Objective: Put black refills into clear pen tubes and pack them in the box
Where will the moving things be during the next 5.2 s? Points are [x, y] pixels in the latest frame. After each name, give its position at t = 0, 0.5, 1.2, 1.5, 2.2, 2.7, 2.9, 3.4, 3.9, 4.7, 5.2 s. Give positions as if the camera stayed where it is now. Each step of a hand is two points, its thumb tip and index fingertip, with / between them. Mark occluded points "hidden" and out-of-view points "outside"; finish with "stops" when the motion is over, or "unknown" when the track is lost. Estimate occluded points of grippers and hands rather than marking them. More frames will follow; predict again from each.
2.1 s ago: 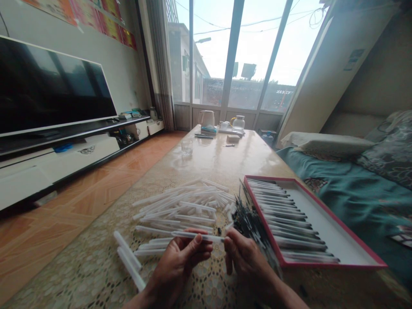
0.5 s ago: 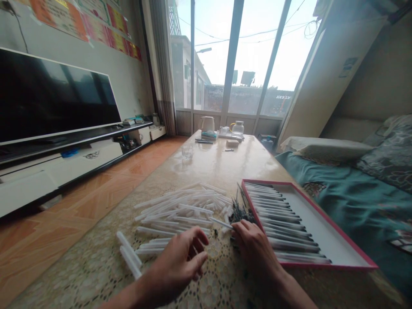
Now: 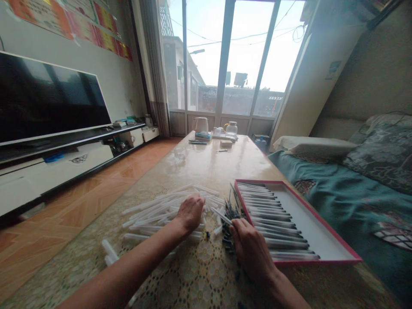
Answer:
clear pen tube: [224, 218] [224, 218] [214, 234] [211, 237] [213, 235] [213, 237] [211, 238] [206, 243] [206, 248] [228, 223] [269, 218]
clear pen cap: hidden hidden [191, 234] [188, 234] [188, 237] [188, 232] [189, 233] [192, 241] [196, 246] [216, 219] hidden
left hand: [206, 209]/[207, 205] [207, 209]/[207, 200] [193, 235]/[190, 236] [190, 232]/[189, 232] [193, 242]/[195, 239] [189, 236]/[190, 236] [188, 233]/[189, 233] [192, 238]/[192, 241] [197, 245]/[196, 247] [196, 242]/[199, 232] [188, 233]/[189, 233]
right hand: [234, 226]/[232, 234] [233, 227]/[230, 233] [228, 243]/[221, 243] [226, 248]/[221, 248] [227, 246]/[222, 244] [227, 247]/[223, 249] [226, 248]/[222, 249] [219, 248]/[218, 252] [216, 252]/[222, 261] [239, 230]/[233, 230] [278, 216]/[272, 215]

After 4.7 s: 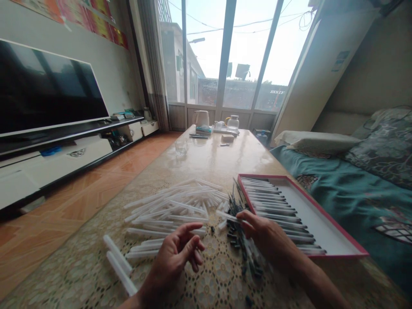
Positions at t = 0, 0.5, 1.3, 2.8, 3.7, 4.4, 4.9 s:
clear pen tube: [232, 218] [273, 213] hidden hidden hidden hidden hidden
clear pen tube: hidden hidden hidden [182, 231] [192, 236] stops
black pen refill: hidden hidden hidden [243, 237] [207, 237] hidden hidden
left hand: [201, 237]/[203, 227] [193, 228]/[193, 227] [183, 223]/[181, 220] [184, 229]/[186, 231] [195, 236]/[197, 235] [190, 235]/[190, 232] [194, 233]/[195, 232]
right hand: [244, 225]/[238, 224] [282, 210]/[276, 209] [223, 194]/[218, 191] [243, 222]/[240, 227] [230, 232]/[219, 232] [224, 238]/[222, 242] [219, 239]/[218, 238]

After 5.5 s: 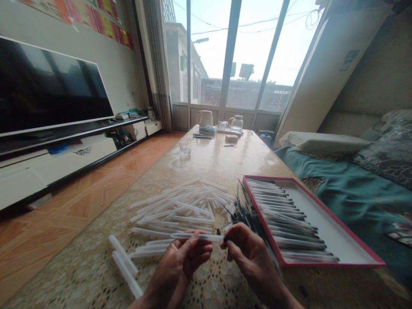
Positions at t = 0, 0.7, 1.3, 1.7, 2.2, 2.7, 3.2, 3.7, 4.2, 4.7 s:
clear pen tube: [198, 236] [199, 238] [200, 239] [200, 239] [199, 237] [201, 239] [211, 235] [211, 235] [234, 213] [237, 212]
left hand: [201, 236]/[203, 235] [201, 234]/[206, 235] [203, 236]/[207, 237] [204, 237]/[207, 238] [205, 235]/[207, 236] [205, 237]/[208, 237] [202, 234]/[202, 233] [208, 239]/[199, 223] [210, 209]/[215, 207] [218, 196]/[217, 193]
right hand: [225, 241]/[226, 243] [229, 240]/[229, 252] [229, 241]/[230, 260] [228, 241]/[229, 259] [227, 243]/[227, 250] [227, 243]/[232, 260] [238, 229]/[242, 253] [231, 243]/[225, 244] [246, 226]/[241, 224] [249, 225]/[243, 221]

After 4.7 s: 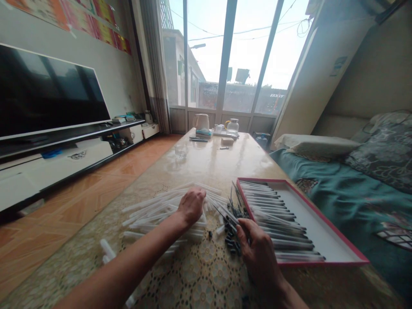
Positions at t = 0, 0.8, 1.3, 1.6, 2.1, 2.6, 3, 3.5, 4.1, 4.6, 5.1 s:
clear pen tube: [228, 215] [215, 236] [212, 242] [212, 241] [208, 246] [210, 254] [212, 264] [213, 250] [292, 244] [288, 242] hidden
clear pen cap: hidden [186, 229] [189, 233] [193, 236] [199, 244] [202, 253] [204, 262] [202, 247] [276, 243] hidden hidden
left hand: [211, 199]/[210, 196] [189, 227]/[185, 219] [187, 227]/[186, 231] [192, 231]/[190, 236] [200, 240]/[198, 245] [200, 250]/[200, 256] [200, 262]/[202, 268] [202, 247]/[205, 243] [197, 236]/[198, 232] [197, 236]/[198, 233] [184, 230]/[183, 227]
right hand: [239, 227]/[234, 223] [231, 249]/[226, 251] [231, 257]/[227, 257] [231, 257]/[226, 258] [221, 251]/[221, 253] [218, 258]/[222, 272] [220, 267]/[219, 286] [220, 254]/[222, 268] [303, 242]/[298, 243] [284, 224]/[277, 222] [274, 221]/[268, 222]

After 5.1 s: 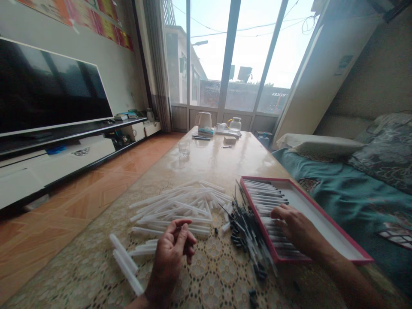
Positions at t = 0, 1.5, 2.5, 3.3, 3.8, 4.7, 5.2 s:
clear pen tube: hidden [193, 231] [170, 221] [193, 230] [191, 230] stops
black pen refill: hidden [228, 213] [214, 225] [204, 231] hidden hidden hidden
left hand: [191, 225]/[190, 223] [202, 232]/[200, 235] [172, 218]/[172, 220] [195, 229]/[195, 227] stops
right hand: [279, 219]/[273, 220] [238, 213]/[236, 219] [231, 231]/[233, 238] [224, 234]/[221, 235] [219, 231]/[215, 234] [215, 238]/[217, 238] [215, 237]/[216, 238]

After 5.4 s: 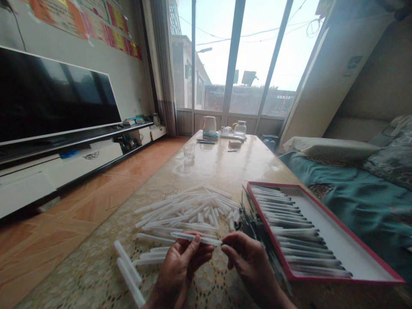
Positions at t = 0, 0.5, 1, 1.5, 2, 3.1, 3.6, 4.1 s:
clear pen tube: [196, 238] [198, 240] [198, 240] [198, 239] [198, 239] [202, 241] [223, 222] [236, 214]
left hand: [203, 238]/[201, 237] [203, 238]/[200, 239] [204, 238]/[203, 239] [204, 238]/[202, 238] [204, 239]/[202, 238] [207, 241]/[208, 240] [210, 241]/[208, 233] [207, 214]/[212, 217]
right hand: [222, 246]/[223, 249] [223, 247]/[224, 249] [224, 246]/[226, 259] [226, 243]/[227, 260] [223, 245]/[226, 257] [231, 236]/[232, 257] [235, 234]/[233, 243] [244, 225]/[244, 235]

